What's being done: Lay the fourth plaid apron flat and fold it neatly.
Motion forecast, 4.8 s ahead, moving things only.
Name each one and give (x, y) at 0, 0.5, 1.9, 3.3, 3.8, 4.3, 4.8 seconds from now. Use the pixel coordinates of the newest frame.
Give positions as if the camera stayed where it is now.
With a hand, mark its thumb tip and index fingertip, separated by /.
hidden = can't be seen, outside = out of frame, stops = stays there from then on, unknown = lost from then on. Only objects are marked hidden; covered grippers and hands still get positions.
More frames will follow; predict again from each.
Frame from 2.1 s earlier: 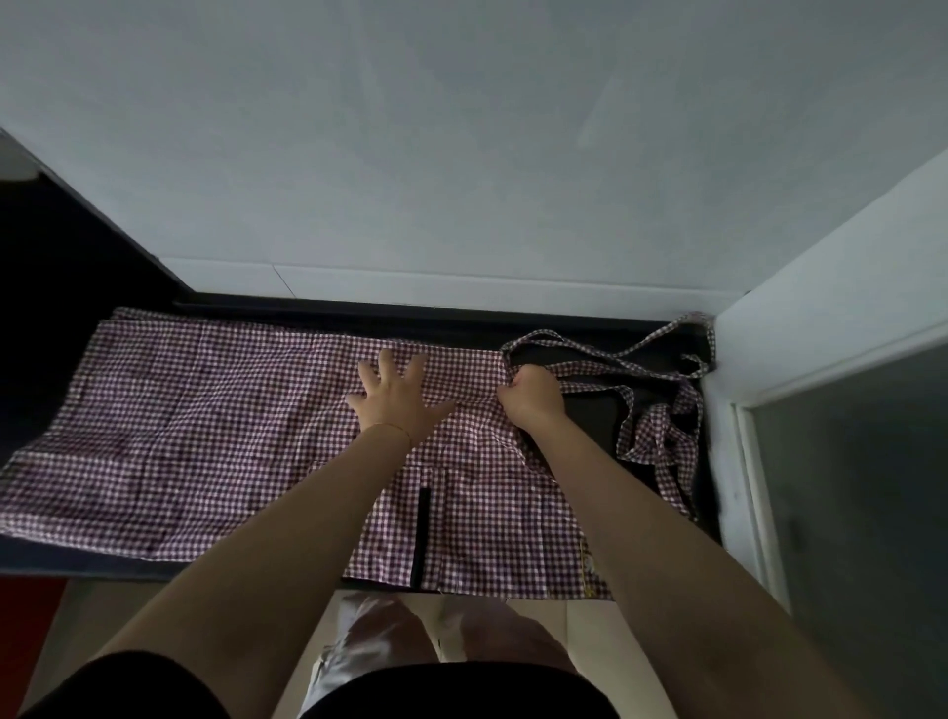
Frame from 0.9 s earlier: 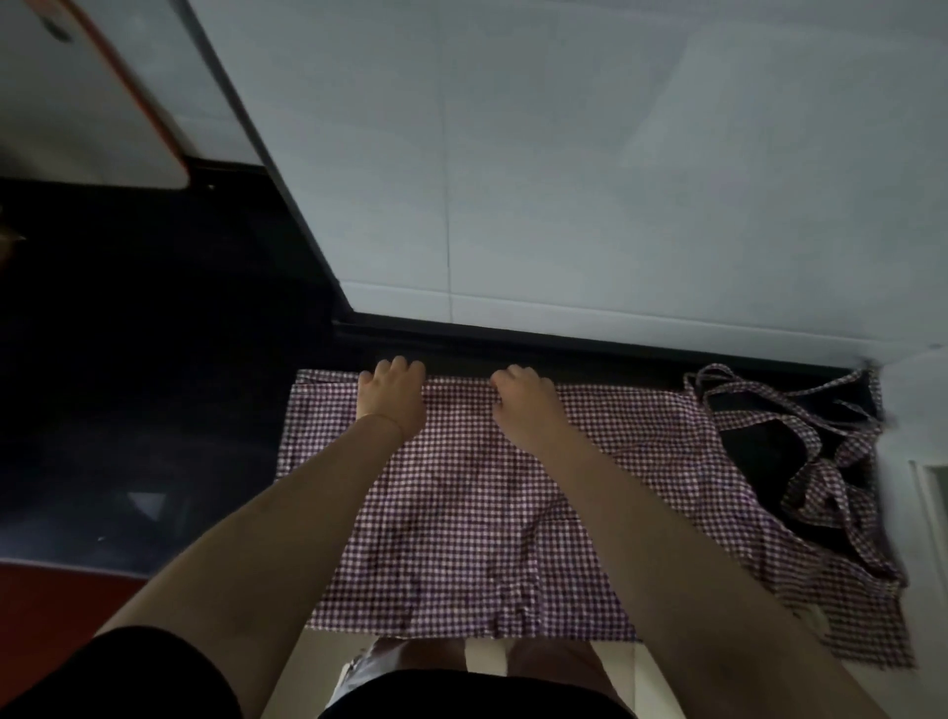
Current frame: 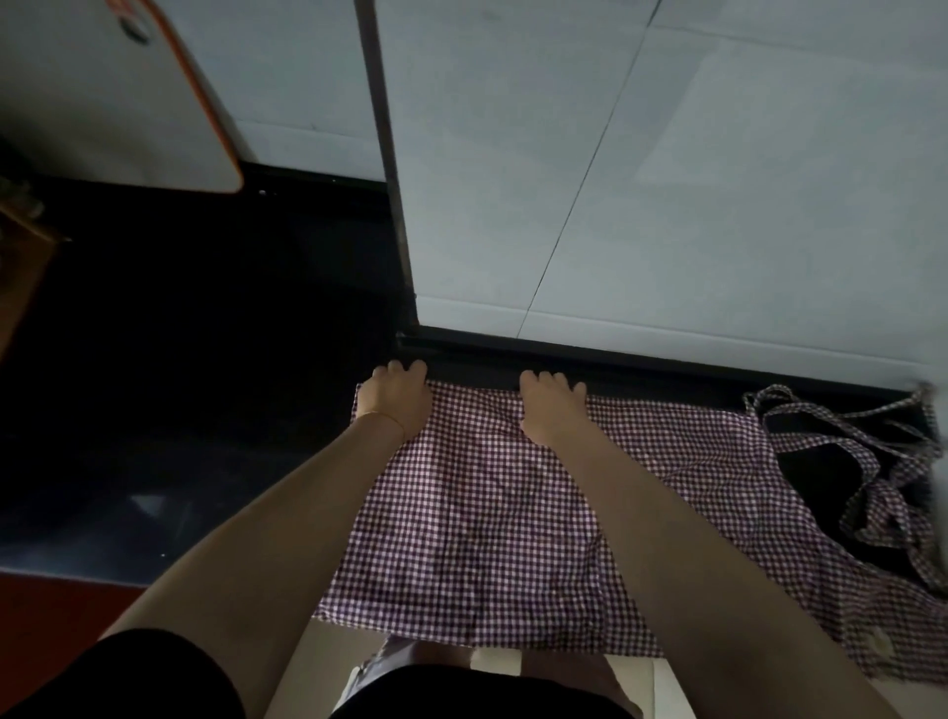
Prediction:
purple plaid apron: (615, 519) (608, 512) (612, 502) (604, 507) (610, 523) (597, 523) (585, 526)
left hand: (421, 382)/(413, 374) (398, 381)/(396, 371) (539, 449)/(511, 375) (452, 501)/(452, 470) (351, 513)/(314, 504) (349, 508)/(341, 523) (342, 490)/(335, 515)
right hand: (524, 413)/(523, 386) (529, 387)/(534, 388) (679, 443)/(694, 414) (477, 508)/(478, 464) (501, 520)/(503, 465) (480, 519)/(498, 458) (472, 520)/(509, 470)

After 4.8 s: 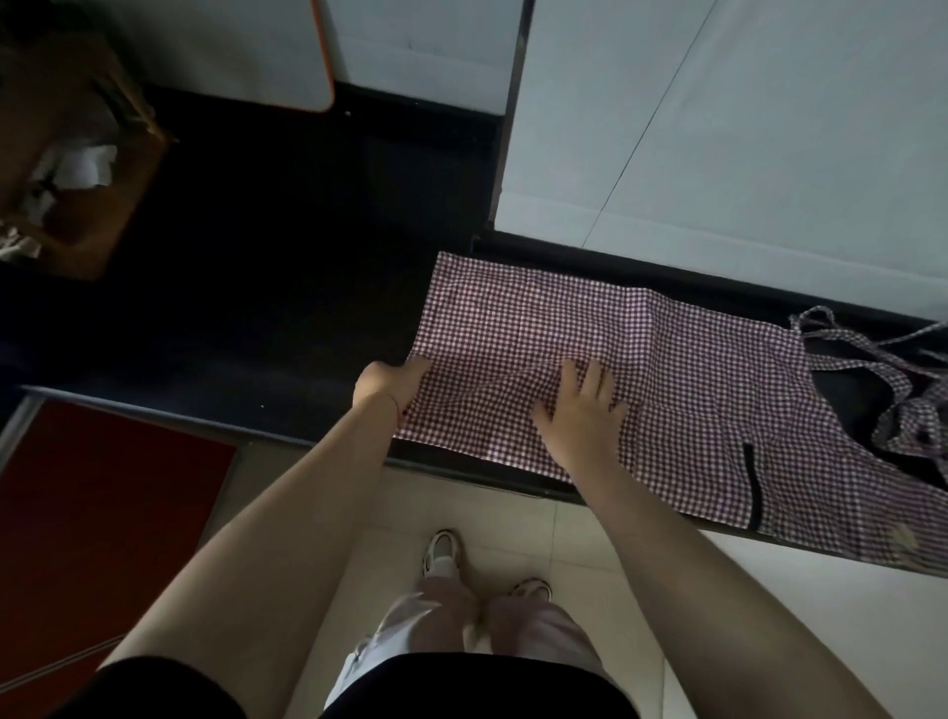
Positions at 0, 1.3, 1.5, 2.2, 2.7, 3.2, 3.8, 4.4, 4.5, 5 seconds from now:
purple plaid apron: (644, 400) (646, 405) (659, 410) (675, 411) (660, 409) (639, 418) (646, 424) (669, 351) (668, 357) (656, 372)
left hand: (424, 361)/(413, 386) (623, 413)/(626, 374) (692, 442)/(644, 371) (751, 462)/(724, 388) (522, 378)/(506, 347) (536, 321)/(549, 288) (545, 314)/(537, 314) (549, 296)/(543, 279) (537, 332)/(528, 315) (520, 378)/(519, 350)
right hand: (535, 400)/(570, 362) (657, 417)/(670, 388) (734, 448)/(755, 419) (804, 421)/(818, 394) (629, 357)/(634, 343) (635, 332)/(637, 318) (702, 348)/(706, 352) (796, 328)/(790, 312) (775, 358)/(769, 342) (720, 437)/(733, 416)

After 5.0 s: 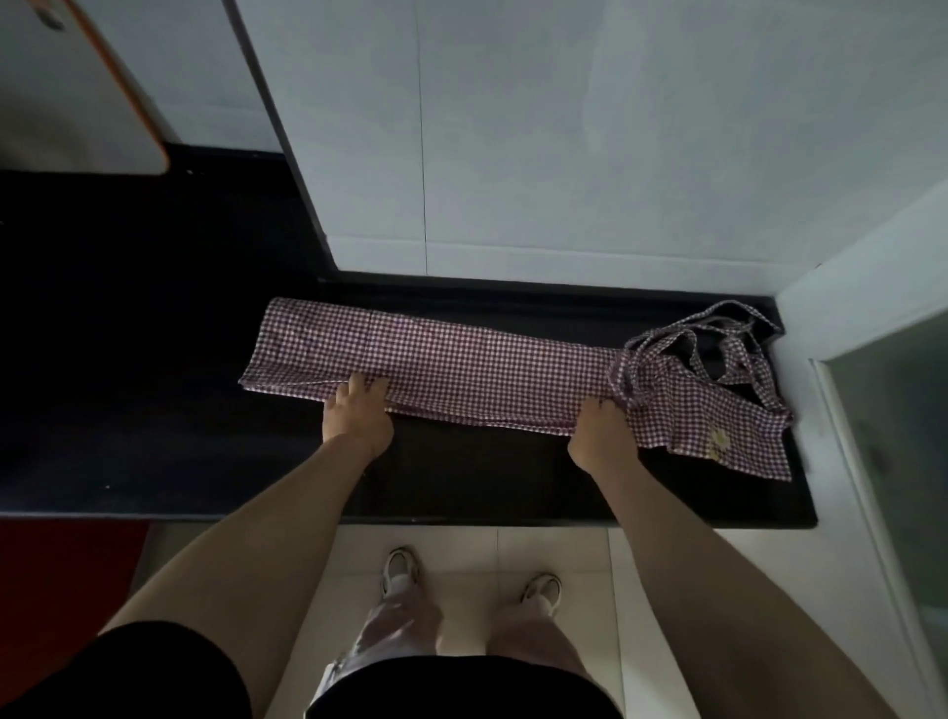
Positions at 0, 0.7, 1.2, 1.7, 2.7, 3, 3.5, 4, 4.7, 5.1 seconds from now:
purple plaid apron: (511, 381) (523, 384) (511, 389) (517, 392) (481, 383) (492, 385) (481, 384) (447, 393) (446, 386) (441, 386)
left hand: (378, 410)/(378, 381) (366, 416)/(325, 368) (450, 392)/(445, 355) (523, 393)/(484, 366) (603, 420)/(544, 370) (597, 433)/(545, 370) (600, 435)/(547, 370) (581, 413)/(529, 370) (585, 402)/(564, 365) (582, 413)/(528, 372)
right hand: (575, 433)/(587, 410) (472, 441)/(516, 375) (471, 423)/(501, 381) (658, 410)/(658, 391) (633, 447)/(627, 428) (626, 449)/(622, 443) (634, 496)/(650, 518) (657, 422)/(660, 416) (698, 424)/(719, 413) (739, 418)/(766, 397)

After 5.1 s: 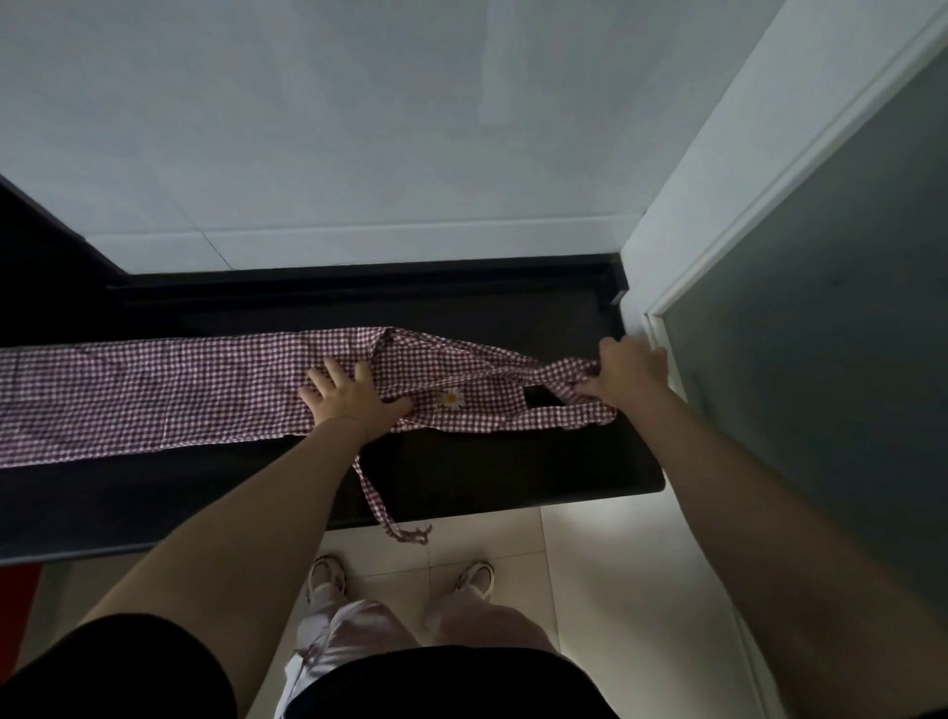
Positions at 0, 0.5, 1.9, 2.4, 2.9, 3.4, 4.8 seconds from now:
purple plaid apron: (237, 388) (244, 387) (261, 386) (261, 388) (262, 387) (261, 387) (247, 386)
left hand: (411, 398)/(357, 361) (481, 388)/(479, 364) (488, 377)/(475, 373) (490, 376)/(485, 395) (513, 365)/(503, 335) (490, 411)/(474, 396) (489, 394)/(465, 344)
right hand: (576, 384)/(605, 359) (552, 388)/(562, 381) (628, 359)/(625, 365) (588, 376)/(590, 389) (615, 308)/(597, 316) (546, 402)/(555, 405) (619, 348)/(616, 349)

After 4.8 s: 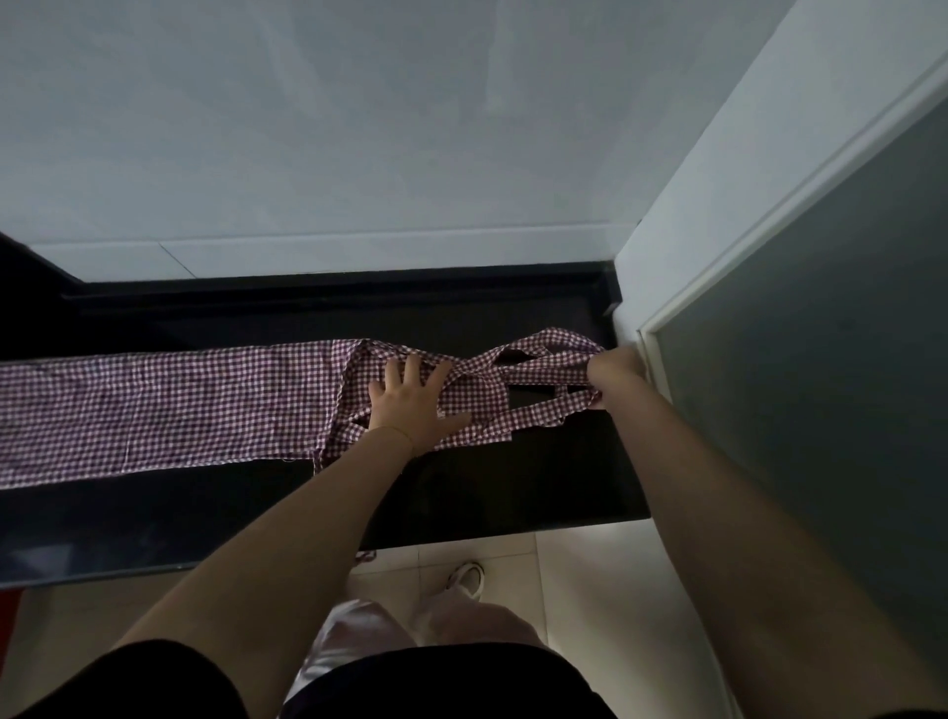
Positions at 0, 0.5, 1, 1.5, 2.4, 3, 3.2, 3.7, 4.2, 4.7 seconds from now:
purple plaid apron: (207, 408) (210, 413) (128, 422) (121, 414) (103, 419) (116, 425) (117, 423) (108, 424) (109, 422) (120, 420)
left hand: (469, 414)/(445, 358) (467, 325)/(464, 333) (303, 341)/(312, 340) (183, 386)/(190, 376) (300, 400)/(309, 363) (338, 391)/(336, 368) (356, 383)/(348, 362) (347, 415)/(347, 391) (325, 413)/(335, 401) (318, 393)/(336, 386)
right hand: (609, 366)/(606, 364) (516, 324)/(524, 320) (436, 305)/(420, 314) (346, 388)/(399, 380) (401, 435)/(409, 454) (406, 468)/(415, 469) (403, 457)/(411, 456) (405, 435)/(408, 445) (410, 449)/(421, 456) (402, 411)/(422, 392)

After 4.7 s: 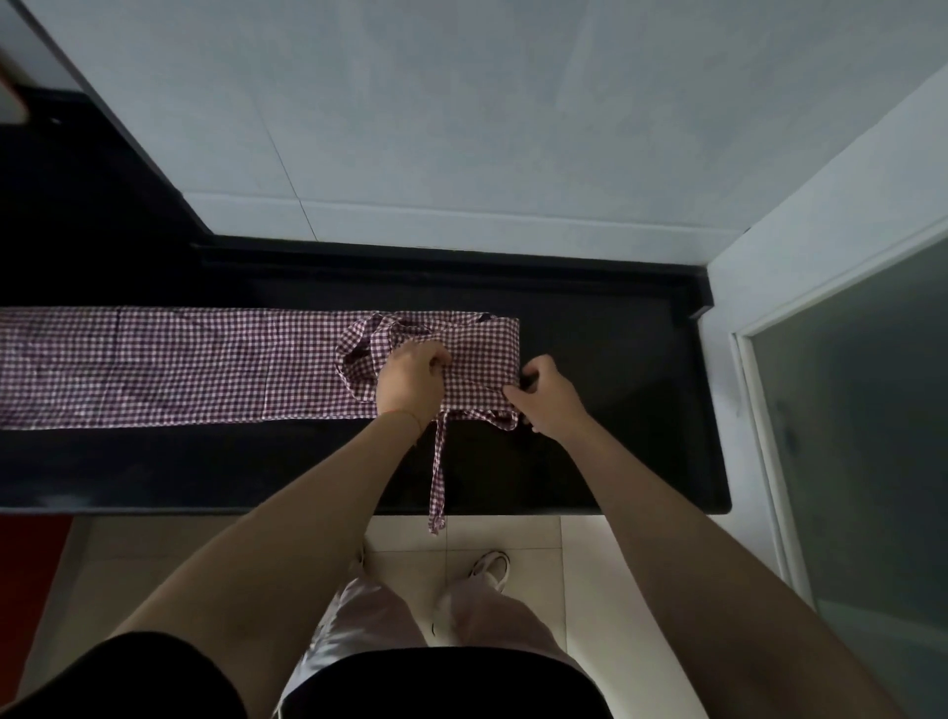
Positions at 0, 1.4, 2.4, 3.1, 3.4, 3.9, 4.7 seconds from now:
purple plaid apron: (255, 366) (242, 367) (258, 366) (264, 367) (267, 365) (272, 363) (343, 370)
left hand: (430, 362)/(445, 357) (399, 385)/(391, 412) (489, 397)/(485, 391) (510, 379)/(509, 408) (490, 384)/(490, 348) (492, 392)/(476, 336) (486, 378)/(469, 331)
right hand: (506, 387)/(522, 372) (509, 372)/(505, 411) (515, 385)/(519, 386) (500, 387)/(501, 381) (512, 383)/(499, 377) (493, 407)/(509, 332) (569, 350)/(572, 355)

